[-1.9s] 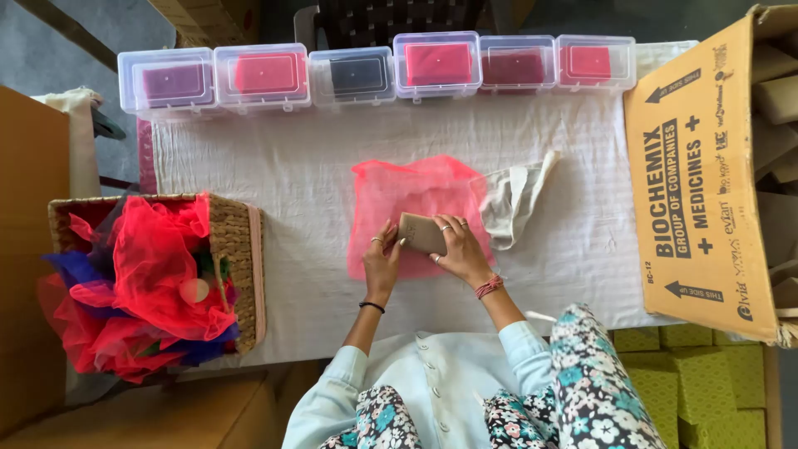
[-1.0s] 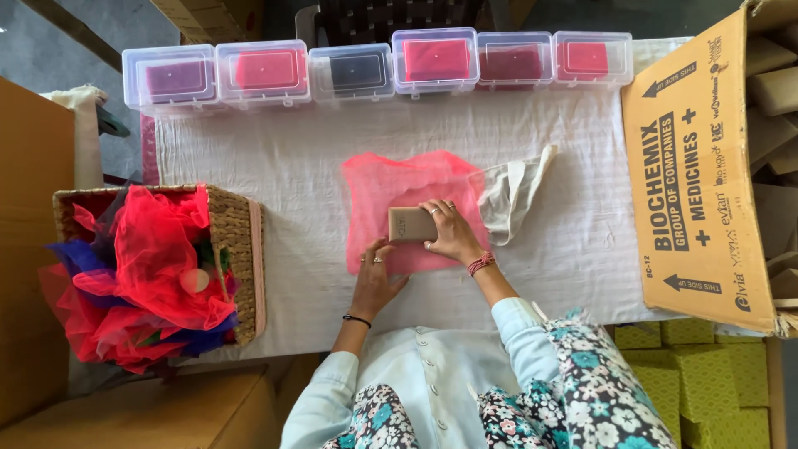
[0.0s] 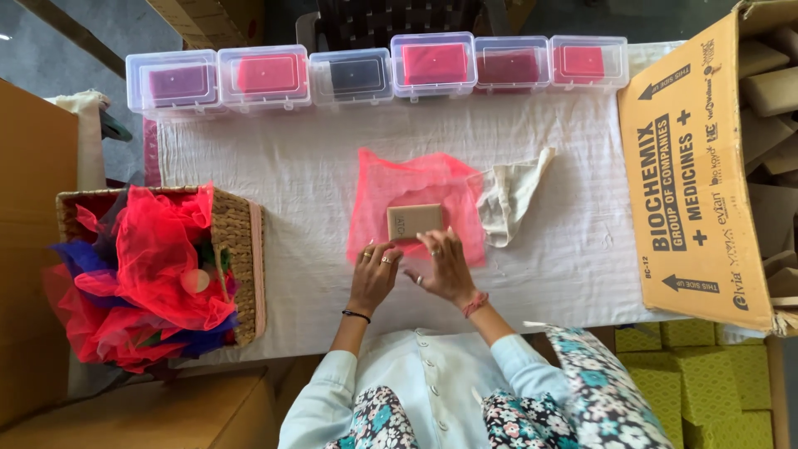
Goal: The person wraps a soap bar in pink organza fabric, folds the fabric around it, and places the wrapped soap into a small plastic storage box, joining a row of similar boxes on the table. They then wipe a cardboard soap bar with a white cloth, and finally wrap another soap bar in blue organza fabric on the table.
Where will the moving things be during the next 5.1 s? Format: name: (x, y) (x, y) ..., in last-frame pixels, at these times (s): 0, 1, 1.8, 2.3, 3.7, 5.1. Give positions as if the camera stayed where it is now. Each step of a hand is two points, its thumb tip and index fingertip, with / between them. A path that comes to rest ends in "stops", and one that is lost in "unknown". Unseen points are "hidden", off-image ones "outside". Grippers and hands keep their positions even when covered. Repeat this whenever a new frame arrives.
left hand: (398, 257)/(398, 252) (399, 267)/(404, 260) (401, 269)/(400, 265) (381, 265)/(385, 260) (430, 245)/(419, 211) (430, 259)/(419, 209)
right hand: (407, 270)/(423, 232) (420, 251)/(420, 210) (411, 257)/(417, 208) (477, 253)/(469, 243) (467, 220)/(469, 229) (419, 191)/(422, 167)

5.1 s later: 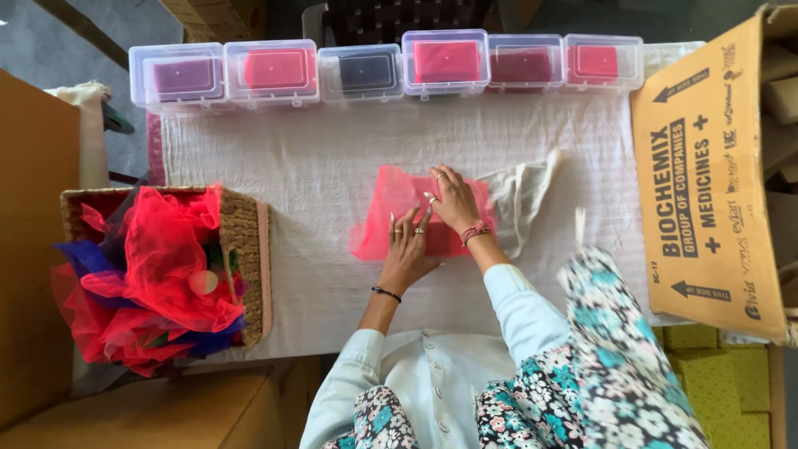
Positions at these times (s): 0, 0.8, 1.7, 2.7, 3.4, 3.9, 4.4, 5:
brown soap bar: hidden (415, 230) (419, 243) (424, 238) (420, 243) (423, 248) (425, 238) (426, 224)
pink organza fabric: (420, 215) (417, 222) (422, 242) (422, 238) (419, 242) (423, 246) (424, 236) (427, 223)
left hand: (437, 264)/(428, 212) (422, 251)/(421, 226) (389, 249)/(395, 246) (403, 260)/(410, 248) (404, 264)/(408, 235) (410, 257)/(405, 251) (412, 245)/(417, 221) (389, 229)/(412, 212)
right hand: (428, 194)/(432, 169) (429, 218)/(430, 209) (428, 265)/(421, 254) (435, 259)/(429, 248) (438, 260)/(426, 237) (436, 258)/(432, 242) (438, 237)/(432, 227) (447, 225)/(430, 212)

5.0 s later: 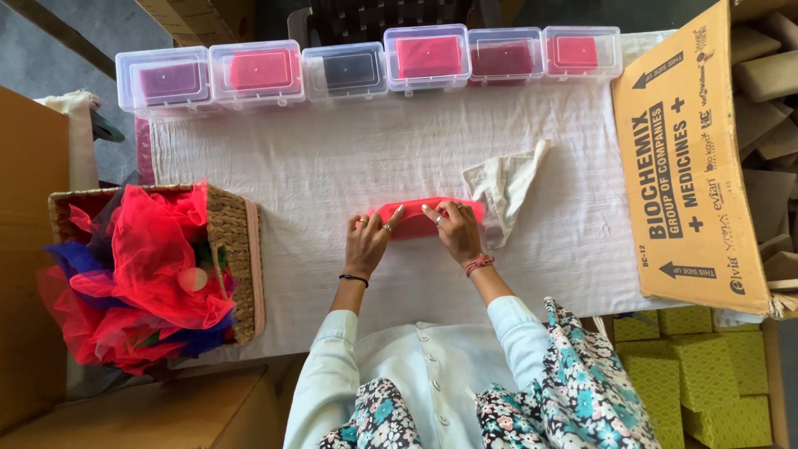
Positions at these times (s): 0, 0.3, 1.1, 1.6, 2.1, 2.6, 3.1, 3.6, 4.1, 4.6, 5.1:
brown soap bar: (418, 217) (416, 218) (410, 231) (413, 251) (405, 258) (416, 253) (407, 255) (407, 240) (411, 242) (406, 240) (402, 241)
pink organza fabric: (419, 217) (418, 216) (401, 223) (402, 238) (399, 252) (407, 244) (400, 249) (407, 240) (413, 243) stops
left hand: (381, 224)/(403, 206) (380, 227)/(400, 208) (398, 240)/(400, 237) (409, 233)/(406, 229) (374, 218)/(386, 210) (354, 231)/(395, 222) (384, 233)/(395, 222) (385, 235)/(390, 225) (424, 256)/(407, 211) (428, 262)/(419, 221) (424, 256)/(418, 222)
right hand: (439, 218)/(421, 205) (429, 226)/(425, 207) (419, 258)/(426, 228) (410, 277)/(413, 250) (410, 290)/(411, 267) (419, 282)/(427, 258) (410, 280)/(414, 255) (401, 264)/(401, 239) (417, 265)/(432, 225) (432, 265)/(443, 242) (449, 265)/(441, 257)

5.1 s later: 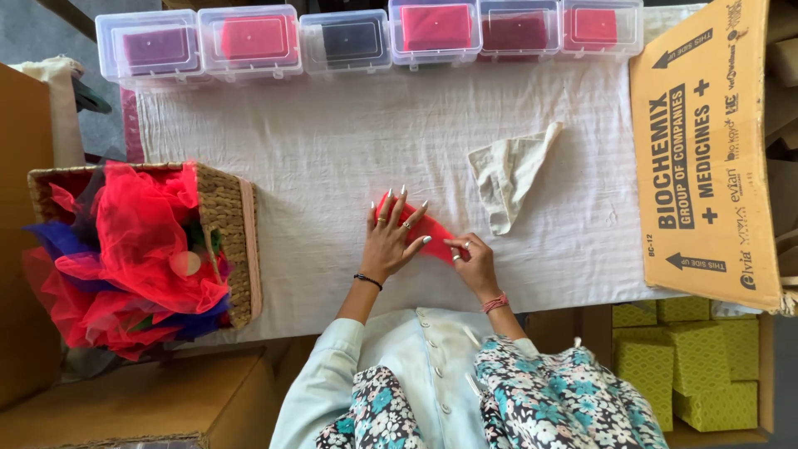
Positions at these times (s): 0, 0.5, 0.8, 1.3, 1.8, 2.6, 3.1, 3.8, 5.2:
brown soap bar: (407, 224) (405, 222) (404, 222) (402, 222) (405, 220) (405, 219) (415, 199) (434, 172) (424, 155)
pink organza fabric: (416, 229) (410, 224) (405, 222) (402, 222) (405, 220) (405, 219) (415, 199) (434, 172) (424, 155)
left hand: (430, 240)/(424, 205) (427, 232)/(423, 204) (424, 231)/(421, 203) (409, 244)/(403, 196) (407, 242)/(392, 192) (363, 210)/(364, 210) (382, 212)/(387, 203) (396, 220)/(402, 209) (379, 248)/(374, 236)
right hand: (454, 249)/(446, 241) (444, 255)/(443, 251) (432, 248)/(427, 243) (417, 230)/(416, 209) (409, 226)/(407, 216) (400, 243)/(398, 218) (427, 199)/(427, 183) (447, 168)/(448, 158) (486, 211)/(493, 185)

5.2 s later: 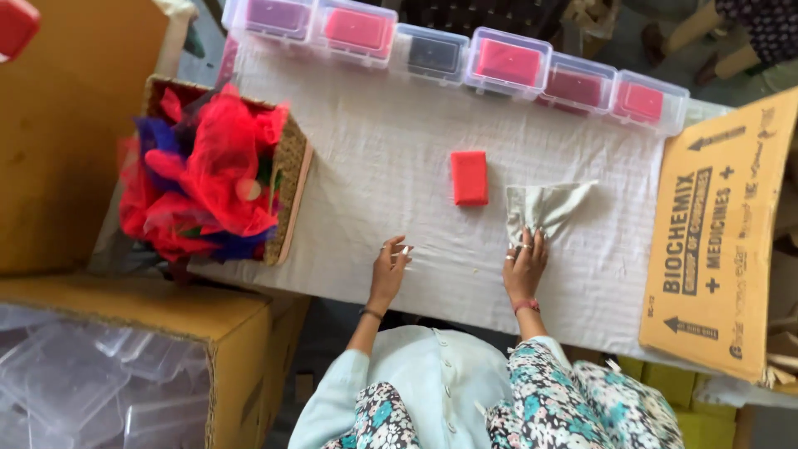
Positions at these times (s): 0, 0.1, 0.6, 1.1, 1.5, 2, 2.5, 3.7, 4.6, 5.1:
white cloth: (541, 211) (541, 216) (534, 218) (535, 225) (540, 222) (553, 218) (497, 171) (446, 214) (475, 215) (497, 205)
clear plastic box: (62, 380) (62, 380) (55, 371) (51, 364) (208, 294) (446, 188) (456, 200) (438, 187) (445, 196) (458, 202)
left hand: (405, 249)/(404, 237) (383, 264)/(381, 247) (139, 373)/(83, 395) (109, 353)/(19, 391) (180, 308)/(190, 287) (397, 194)/(445, 184) (430, 203)/(467, 203) (414, 208)/(447, 211) (471, 250)/(428, 191) (482, 255)/(435, 189)
right hand: (512, 249)/(526, 227) (511, 253)/(524, 232) (506, 259)/(518, 237) (504, 266)/(518, 246) (507, 264)/(521, 243) (547, 234)/(557, 227) (458, 205)/(479, 164) (446, 241)/(456, 206) (472, 217)/(469, 213) (491, 217)/(493, 203)

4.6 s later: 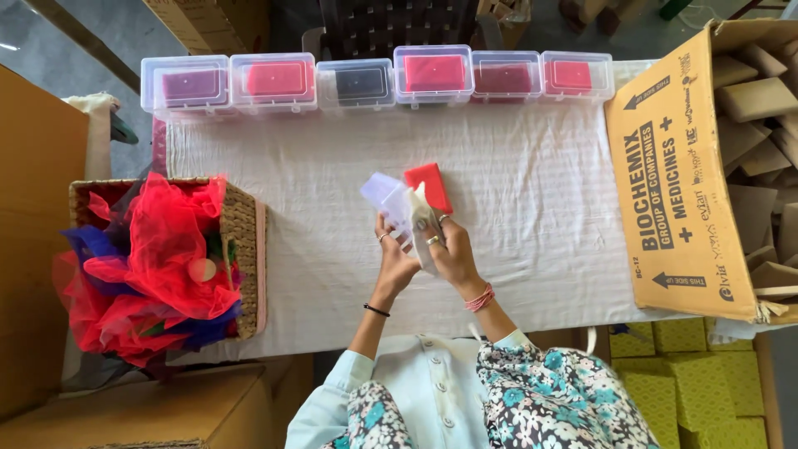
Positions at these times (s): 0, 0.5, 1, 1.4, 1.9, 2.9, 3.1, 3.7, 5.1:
white cloth: (423, 222) (438, 207) (526, 184) (418, 230) (413, 243) (453, 204) (439, 199) (441, 183) (491, 184)
clear plastic box: (395, 210) (407, 213) (404, 203) (435, 211) (408, 229) (411, 224) (427, 222) (437, 232) (419, 233)
left hand: (437, 252)/(380, 208) (446, 255)/(385, 205) (431, 255)/(390, 209) (413, 268)/(389, 208) (376, 226)/(382, 221) (369, 225)/(377, 211) (409, 236)/(411, 216) (424, 244)/(424, 224) (394, 240)/(396, 218)
right hand: (425, 222)/(423, 219) (441, 218)/(440, 203) (547, 194)/(534, 191) (425, 259)/(416, 236) (416, 260)/(410, 235) (458, 220)/(457, 210) (435, 224)/(429, 207) (436, 215)/(437, 192) (477, 196)/(475, 200)

